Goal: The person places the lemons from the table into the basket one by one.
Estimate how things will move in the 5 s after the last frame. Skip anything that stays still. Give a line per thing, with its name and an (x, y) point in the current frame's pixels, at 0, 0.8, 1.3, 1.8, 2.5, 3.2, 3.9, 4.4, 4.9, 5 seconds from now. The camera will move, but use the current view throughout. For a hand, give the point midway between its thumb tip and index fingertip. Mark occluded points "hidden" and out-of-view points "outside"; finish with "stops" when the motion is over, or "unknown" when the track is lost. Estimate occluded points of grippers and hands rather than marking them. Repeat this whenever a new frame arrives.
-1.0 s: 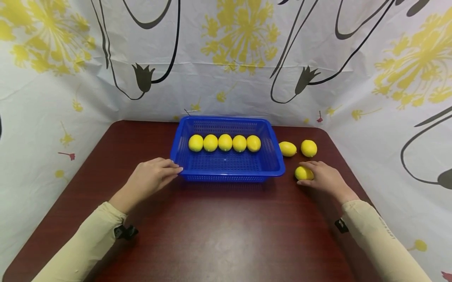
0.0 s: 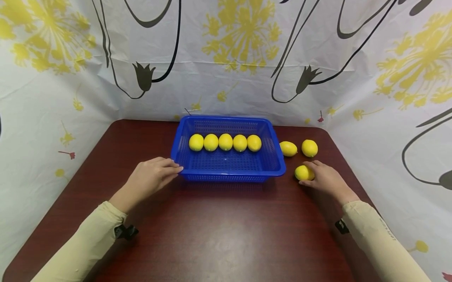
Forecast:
yellow lemon: (304, 174) (306, 167) (305, 159) (301, 151) (284, 142) (261, 136) (241, 135) (226, 133) (212, 135) (210, 135)
right hand: (306, 173) (309, 167) (308, 159) (304, 151) (287, 143) (263, 138) (244, 137) (229, 135) (215, 137) (212, 138)

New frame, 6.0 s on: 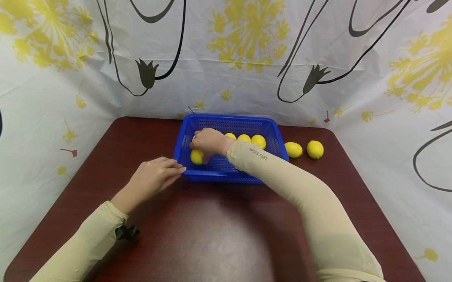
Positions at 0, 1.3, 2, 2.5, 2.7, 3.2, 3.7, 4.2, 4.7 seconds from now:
right hand: (203, 156) (201, 161) (202, 161) (205, 151) (210, 142) (225, 123) (240, 118) (254, 123) (271, 124)

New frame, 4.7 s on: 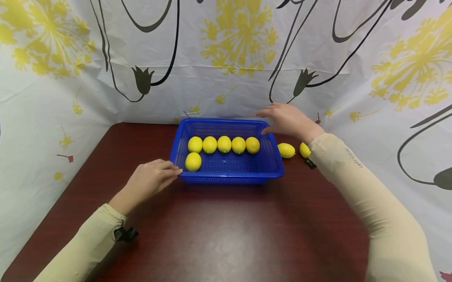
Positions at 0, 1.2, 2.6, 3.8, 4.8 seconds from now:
yellow lemon: (286, 150) (286, 150) (285, 152) (287, 150) (294, 126)
right hand: (263, 125) (286, 142) (288, 153) (289, 151) (294, 129)

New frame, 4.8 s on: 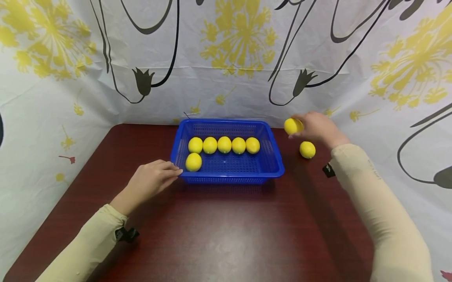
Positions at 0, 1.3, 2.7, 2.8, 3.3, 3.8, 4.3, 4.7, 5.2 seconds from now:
yellow lemon: (293, 126) (245, 123) (212, 141) (211, 142) (209, 148) (209, 153) (210, 158) stops
right hand: (294, 129) (246, 125) (214, 145) (213, 146) (211, 151) (212, 156) (212, 160) stops

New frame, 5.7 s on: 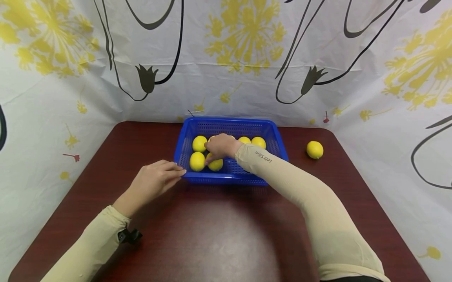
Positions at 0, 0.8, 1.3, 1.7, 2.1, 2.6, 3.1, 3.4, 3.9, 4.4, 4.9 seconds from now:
right hand: (211, 158) (214, 159) (218, 153) (226, 141) (239, 134) (261, 129) (284, 128) (297, 130) (312, 134) (316, 138) (316, 142)

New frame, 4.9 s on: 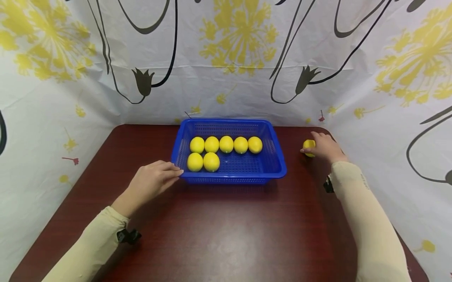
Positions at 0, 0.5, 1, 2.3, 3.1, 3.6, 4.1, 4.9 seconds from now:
yellow lemon: (310, 148) (309, 147) (309, 147) (309, 147) (307, 138) (300, 134) (283, 129) (255, 131)
right hand: (311, 140) (312, 144) (313, 146) (313, 149) (311, 142) (304, 137) (289, 134) (260, 136)

